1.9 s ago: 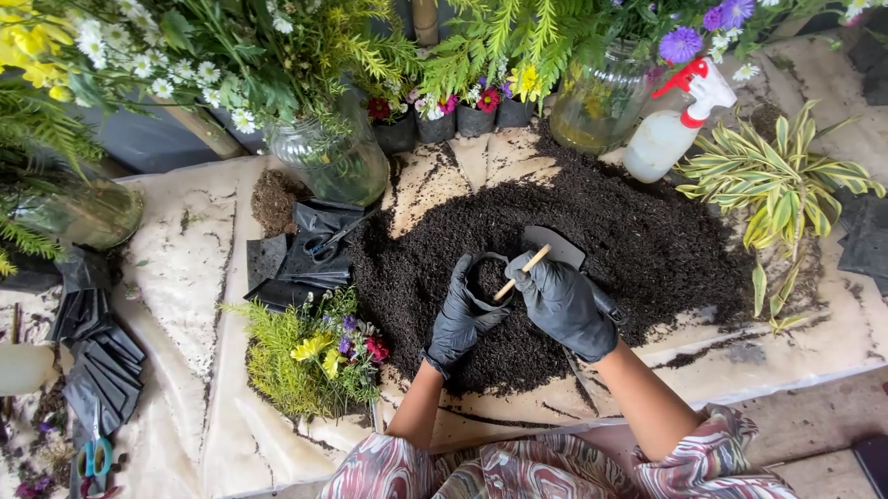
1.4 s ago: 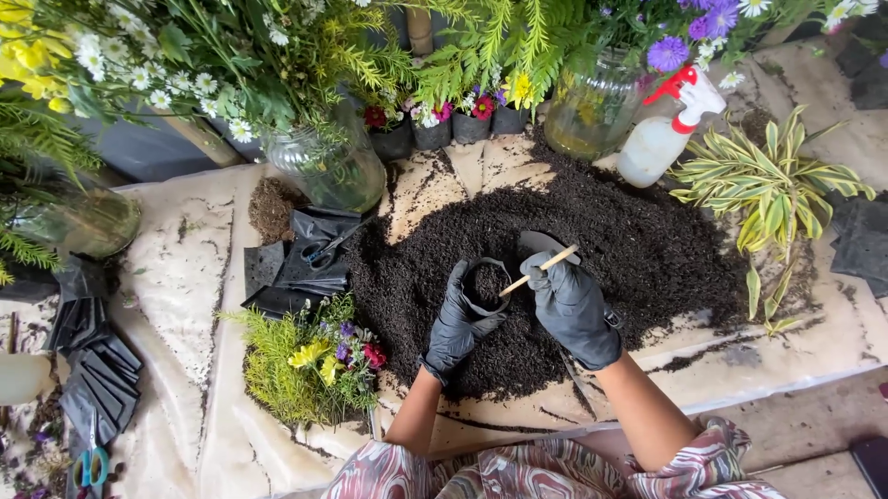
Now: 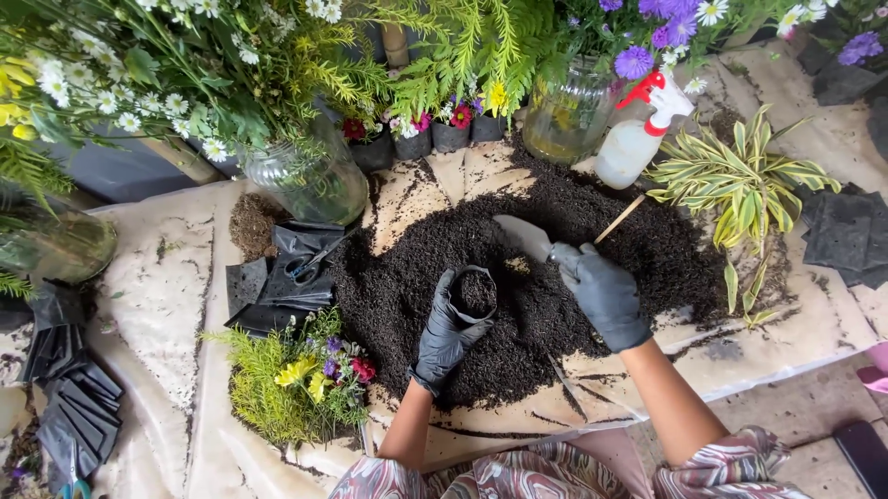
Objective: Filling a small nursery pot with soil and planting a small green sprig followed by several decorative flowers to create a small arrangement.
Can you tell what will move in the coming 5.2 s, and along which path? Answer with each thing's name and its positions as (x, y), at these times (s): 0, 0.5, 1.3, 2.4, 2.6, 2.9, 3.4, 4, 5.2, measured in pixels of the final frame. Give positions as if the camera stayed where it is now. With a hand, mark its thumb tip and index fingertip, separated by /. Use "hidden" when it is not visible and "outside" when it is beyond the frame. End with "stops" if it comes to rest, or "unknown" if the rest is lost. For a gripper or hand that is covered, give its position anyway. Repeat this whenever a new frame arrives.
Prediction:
thin wooden stick: (619, 219) (619, 219) (619, 219) (619, 219) (619, 219) (619, 219) (619, 219) (619, 219) (497, 274)
metal garden trowel with black handle: (547, 251) (551, 272) (539, 292) (554, 303) (548, 297) (534, 299) (535, 293) (524, 287) (545, 294)
left hand: (482, 320)/(450, 272) (481, 328)/(450, 276) (477, 321)/(451, 275) (483, 324)/(448, 271) (483, 326)/(444, 271) (476, 329)/(437, 266) (476, 326)/(444, 271) (485, 332)/(432, 275) (483, 325)/(443, 260)
right hand: (554, 273)/(546, 250) (565, 298)/(557, 276) (561, 315)/(569, 299) (564, 320)/(572, 313) (560, 316)/(572, 305) (549, 325)/(563, 309) (543, 317)/(548, 299) (550, 304)/(549, 287) (484, 277)/(471, 279)

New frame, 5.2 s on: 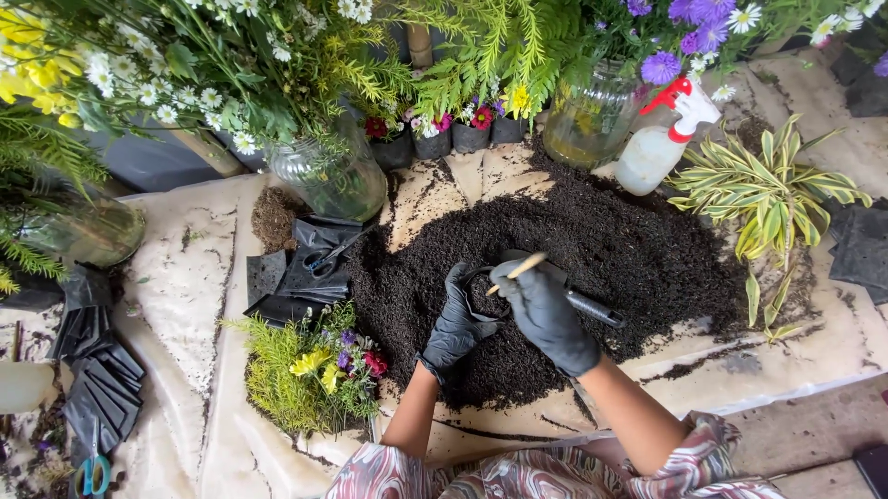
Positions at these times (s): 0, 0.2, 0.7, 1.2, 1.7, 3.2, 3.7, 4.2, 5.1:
thin wooden stick: (516, 273) (513, 267) (538, 269) (525, 274) (516, 248) (509, 284) (523, 276) (524, 265) (538, 258)
right hand: (503, 276)/(490, 277) (506, 272)/(498, 276) (515, 271)/(513, 275) (511, 283)/(510, 285) (499, 247)/(495, 254) (495, 287)/(493, 293) (509, 276)/(507, 282) (506, 264)/(501, 272) (517, 257)/(512, 265)

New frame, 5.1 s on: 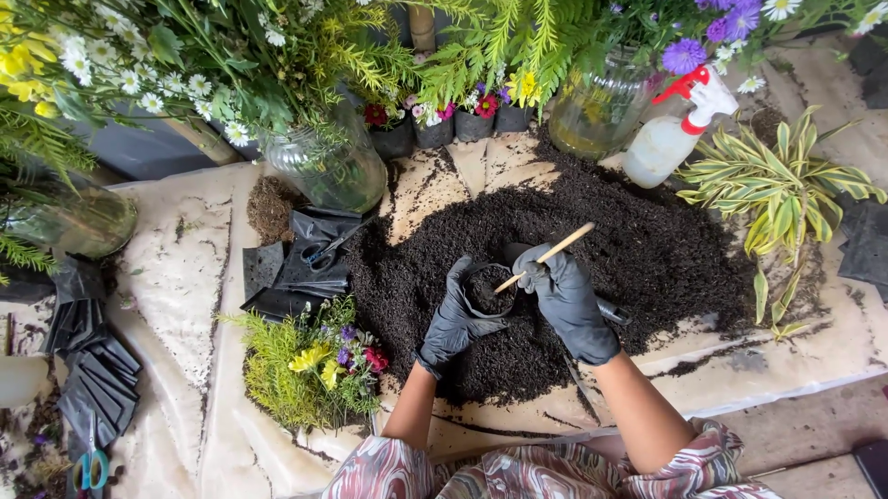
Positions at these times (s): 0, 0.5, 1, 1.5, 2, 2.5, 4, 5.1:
thin wooden stick: (544, 258) (502, 250) (525, 277) (549, 260) (512, 257) (547, 272) (652, 216) (652, 216)
metal garden trowel with black handle: (598, 302) (598, 302) (598, 302) (598, 302) (598, 302) (598, 302) (598, 302) (571, 298)
right hand: (522, 256)/(516, 264) (483, 254)/(480, 263) (501, 279)/(499, 285) (529, 258)/(523, 265) (499, 256)/(493, 264) (529, 269)/(522, 273) (615, 251)/(648, 240) (583, 323)/(599, 305)

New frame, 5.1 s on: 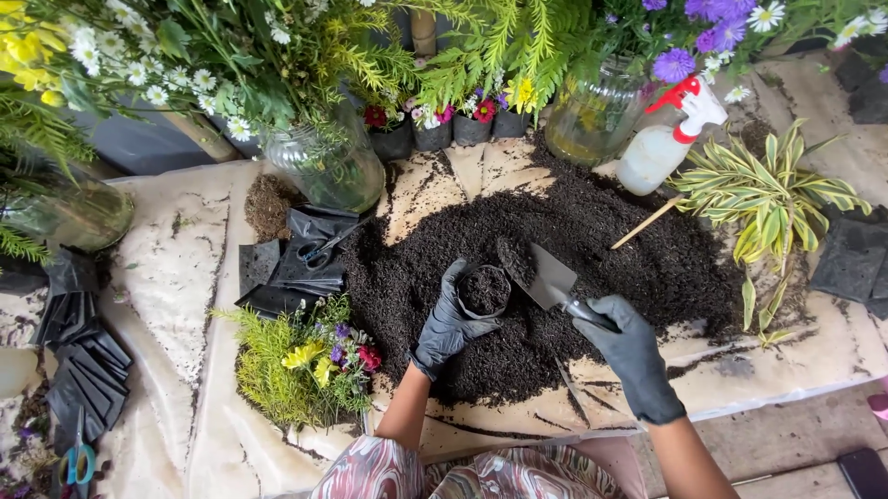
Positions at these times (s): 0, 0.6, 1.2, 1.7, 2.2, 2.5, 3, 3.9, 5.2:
metal garden trowel with black handle: (563, 298) (546, 296) (561, 315) (560, 307) (578, 287) (576, 284) (576, 284) (562, 288) (571, 293)
left hand: (494, 319)/(458, 258) (446, 257)/(488, 263) (475, 294)/(470, 260) (501, 340)/(470, 263) (473, 308)/(462, 258) (460, 283)/(461, 255) (476, 311)/(460, 256) (458, 260)/(472, 271) (512, 307)/(458, 248)
right hand: (575, 327)/(592, 310) (563, 333)/(576, 313) (569, 341)/(575, 333) (564, 335)/(584, 323) (583, 308)/(593, 287) (460, 332)/(526, 251) (475, 321)/(536, 241) (574, 320)/(583, 298) (567, 312)/(583, 282)

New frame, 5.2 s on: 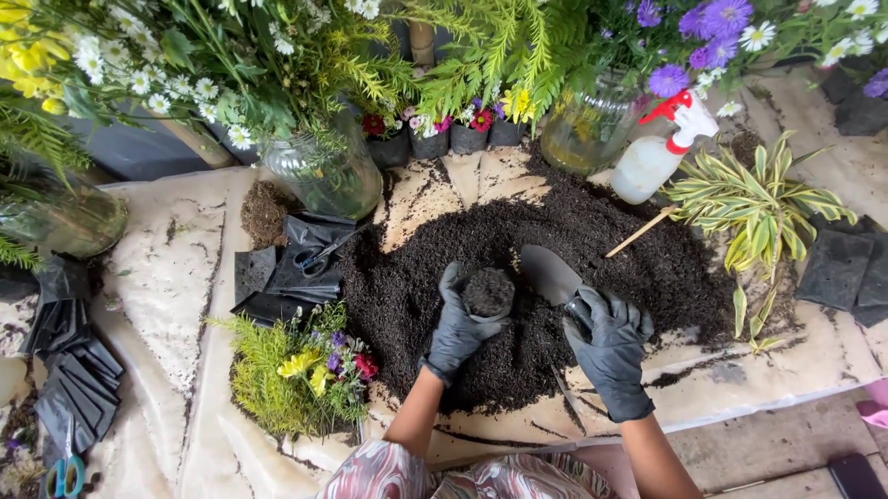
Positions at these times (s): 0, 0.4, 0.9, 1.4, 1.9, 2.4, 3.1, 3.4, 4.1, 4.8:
white spray bottle with red trigger: (656, 157) (656, 157) (656, 157) (656, 157) (656, 157) (702, 184) (572, 365) (571, 371) (556, 369) (551, 377)
left hand: (509, 316)/(455, 257) (502, 333)/(438, 264) (427, 302)/(442, 266) (433, 290)/(447, 267) (505, 323)/(444, 272) stops
right hand: (564, 319)/(580, 289) (577, 311)/(606, 291) (470, 324)/(519, 250) (466, 324)/(517, 256) (682, 173)/(747, 144) (729, 124)/(724, 130) (561, 316)/(551, 314) (512, 313)/(512, 309) (505, 309)/(519, 328) (487, 316)/(495, 332)

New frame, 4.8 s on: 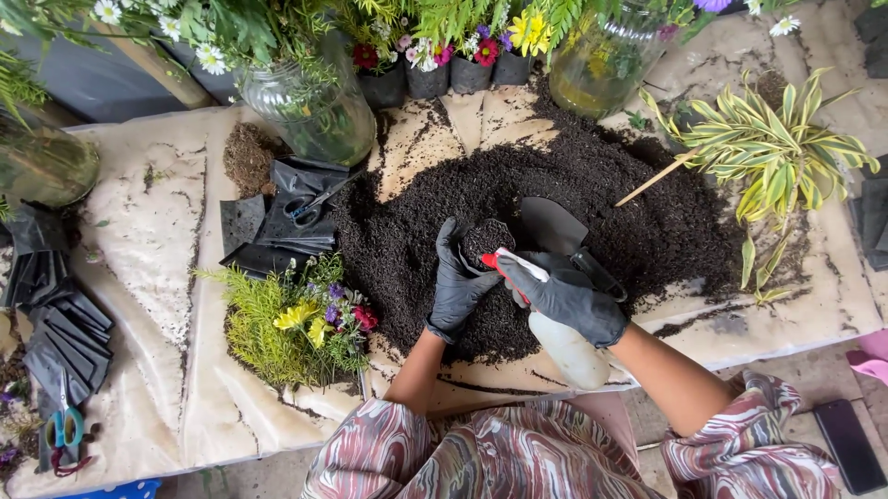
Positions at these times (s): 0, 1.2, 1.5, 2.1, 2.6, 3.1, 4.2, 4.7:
white spray bottle with red trigger: (561, 328) (585, 335) (588, 329) (574, 312) (579, 328) (569, 334) (561, 324) (565, 325)
right hand: (496, 266)/(503, 283) (540, 283)/(545, 303) (543, 274)/(547, 293) (532, 250)/(534, 268) (537, 265)/(539, 281) (531, 273)/(532, 287) (531, 256)/(528, 267) (535, 260)/(531, 270)

